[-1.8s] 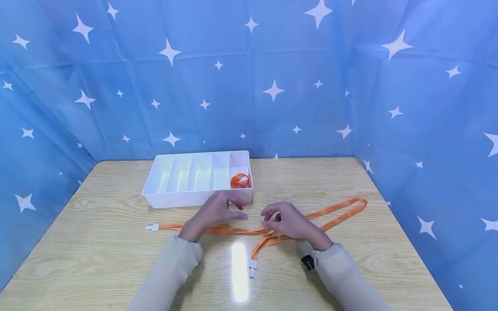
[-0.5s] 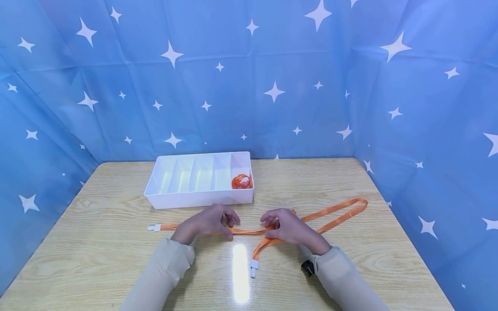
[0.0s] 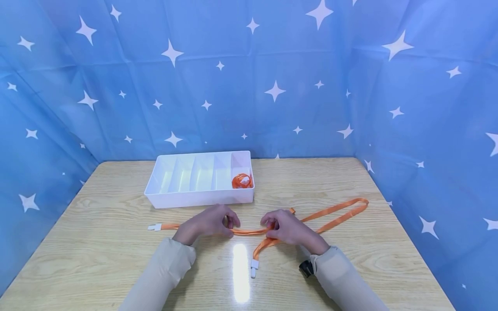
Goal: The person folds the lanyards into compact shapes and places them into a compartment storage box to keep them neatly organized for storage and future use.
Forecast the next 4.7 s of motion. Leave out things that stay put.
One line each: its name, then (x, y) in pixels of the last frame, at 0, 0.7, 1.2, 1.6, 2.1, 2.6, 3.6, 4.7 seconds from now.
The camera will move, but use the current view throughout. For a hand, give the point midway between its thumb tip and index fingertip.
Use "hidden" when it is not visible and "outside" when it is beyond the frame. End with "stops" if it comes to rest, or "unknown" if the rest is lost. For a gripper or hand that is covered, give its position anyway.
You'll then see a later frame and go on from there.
orange lanyard with white clip: (230, 231) (236, 226) (242, 214) (244, 208) (247, 198) (247, 196) (255, 175) (260, 175)
left hand: (242, 232) (246, 231) (249, 218) (250, 213) (251, 205) (253, 205) (261, 181) (268, 166)
right hand: (269, 230) (269, 223) (271, 217) (272, 207) (276, 190) (277, 185) (276, 186) (267, 188)

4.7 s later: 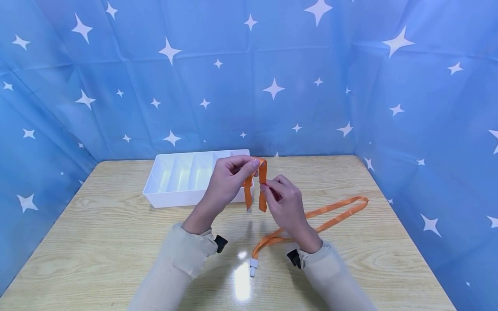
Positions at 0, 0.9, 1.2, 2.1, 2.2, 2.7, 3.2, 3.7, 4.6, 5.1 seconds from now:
orange lanyard with white clip: (258, 175) (258, 180) (258, 181) (257, 181) (257, 181) (257, 182) (256, 182) (256, 183) (253, 181) (250, 181)
left hand: (267, 165) (270, 165) (271, 165) (270, 163) (270, 162) (271, 163) (271, 163) (272, 163) (262, 154) (254, 150)
right hand: (266, 187) (265, 189) (265, 190) (262, 196) (259, 198) (254, 199) (254, 198) (252, 195) (256, 200) (256, 210)

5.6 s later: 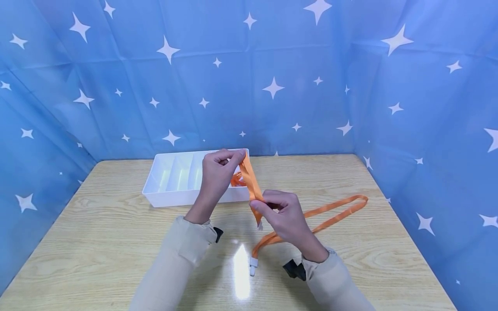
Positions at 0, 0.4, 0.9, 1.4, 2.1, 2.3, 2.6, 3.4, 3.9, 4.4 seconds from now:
orange lanyard with white clip: (252, 184) (255, 187) (264, 189) (268, 187) (274, 183) stops
left hand: (251, 153) (254, 160) (261, 179) (267, 184) (272, 194) (274, 195) (275, 195) (276, 199) stops
right hand: (258, 207) (261, 205) (268, 198) (275, 185) (281, 175) (281, 173) stops

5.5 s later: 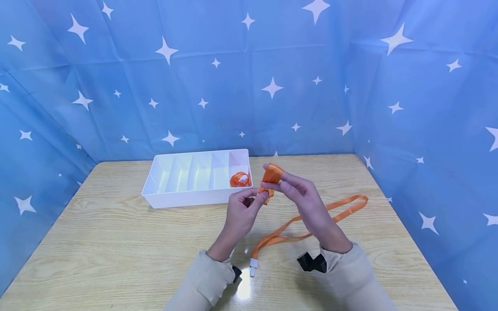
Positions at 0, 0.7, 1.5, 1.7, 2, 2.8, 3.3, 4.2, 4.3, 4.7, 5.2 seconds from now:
orange lanyard with white clip: (270, 181) (267, 187) (268, 188) (267, 189) (267, 190) (264, 188) (265, 189) (267, 190) (268, 190) (271, 192) (272, 192)
right hand: (280, 176) (270, 196) (268, 203) (268, 205) (268, 206) (267, 206) (273, 206) (273, 188) (273, 189) (276, 190) (278, 190)

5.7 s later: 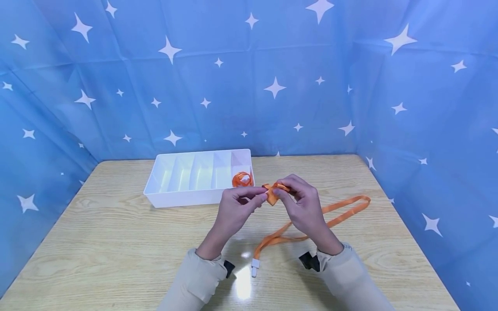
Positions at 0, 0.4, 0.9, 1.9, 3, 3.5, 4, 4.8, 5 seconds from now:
orange lanyard with white clip: (273, 192) (270, 193) (267, 192) (264, 191) (238, 175) (227, 168) (220, 167) (226, 168) (226, 169)
left hand: (273, 196) (272, 199) (269, 198) (265, 197) (239, 179) (229, 171) (223, 169) (231, 172) (232, 173)
right hand: (279, 190) (275, 191) (272, 189) (270, 189) (263, 175) (258, 178) stops

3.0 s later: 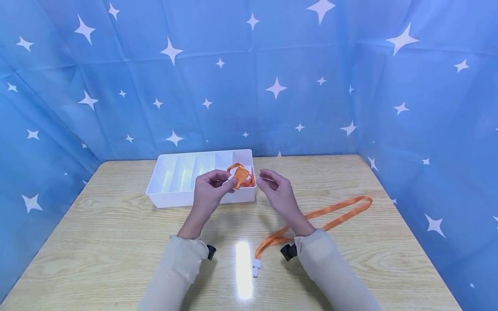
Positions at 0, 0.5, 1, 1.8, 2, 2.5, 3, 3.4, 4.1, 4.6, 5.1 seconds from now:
orange lanyard with white clip: (240, 175) (228, 168) (221, 167) (227, 168) (227, 169) (228, 177) (228, 176) (226, 172) (224, 176) stops
left hand: (240, 179) (230, 171) (225, 170) (232, 172) (233, 173) (235, 175) (235, 173) (239, 172) (275, 182) (298, 209) (301, 226)
right hand: (264, 175) (259, 178) (258, 180) (258, 181) (258, 181) (258, 181) (258, 181) (266, 179) (299, 172) (314, 181) (327, 186)

